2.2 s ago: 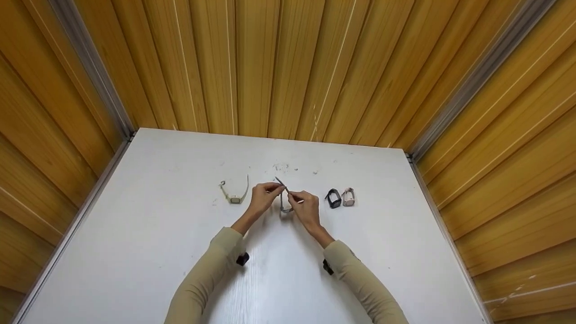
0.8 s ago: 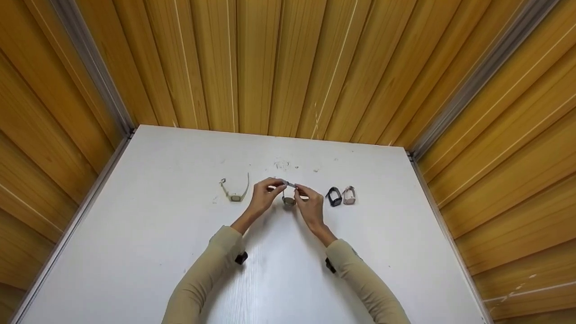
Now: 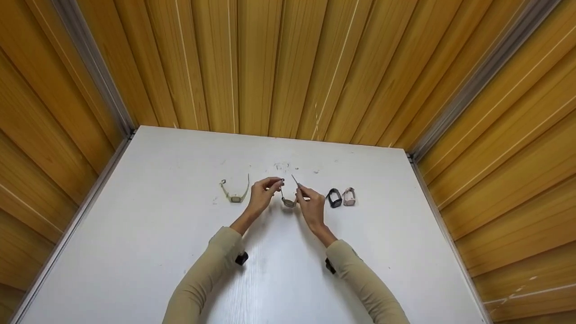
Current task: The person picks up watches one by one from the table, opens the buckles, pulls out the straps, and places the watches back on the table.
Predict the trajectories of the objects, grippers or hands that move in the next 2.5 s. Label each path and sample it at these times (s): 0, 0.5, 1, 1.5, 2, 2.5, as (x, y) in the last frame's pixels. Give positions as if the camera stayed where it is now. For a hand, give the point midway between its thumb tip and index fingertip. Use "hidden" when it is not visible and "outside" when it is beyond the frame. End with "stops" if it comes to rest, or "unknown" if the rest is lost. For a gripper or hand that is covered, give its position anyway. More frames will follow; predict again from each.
gray-blue wristwatch: (289, 202) (284, 202) (277, 202) (275, 200) (275, 200) hidden
left hand: (287, 184) (280, 184) (272, 183) (269, 187) (270, 184) (287, 182)
right hand: (302, 190) (301, 188) (292, 189) (287, 189) (290, 188) (310, 186)

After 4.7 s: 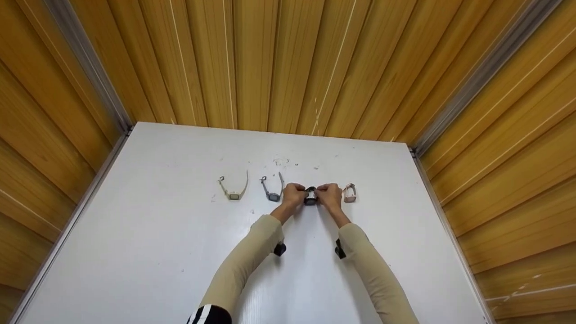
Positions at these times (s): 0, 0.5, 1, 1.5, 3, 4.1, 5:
black wristwatch: (311, 196) (309, 193) (297, 188) (285, 189) (288, 188) stops
left hand: (311, 195) (311, 192) (298, 186) (287, 189) (294, 191) stops
right hand: (321, 193) (319, 188) (308, 184) (296, 188) (297, 191) stops

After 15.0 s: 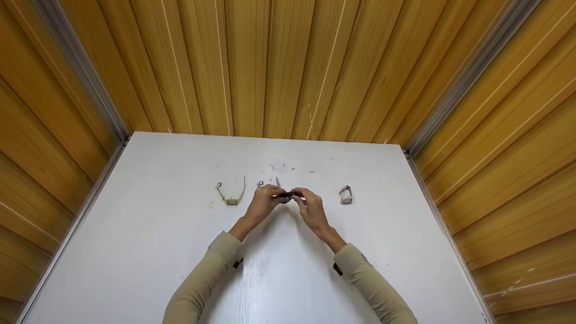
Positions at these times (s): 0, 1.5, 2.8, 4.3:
right hand: (297, 197) (295, 200) (306, 189) (300, 194)

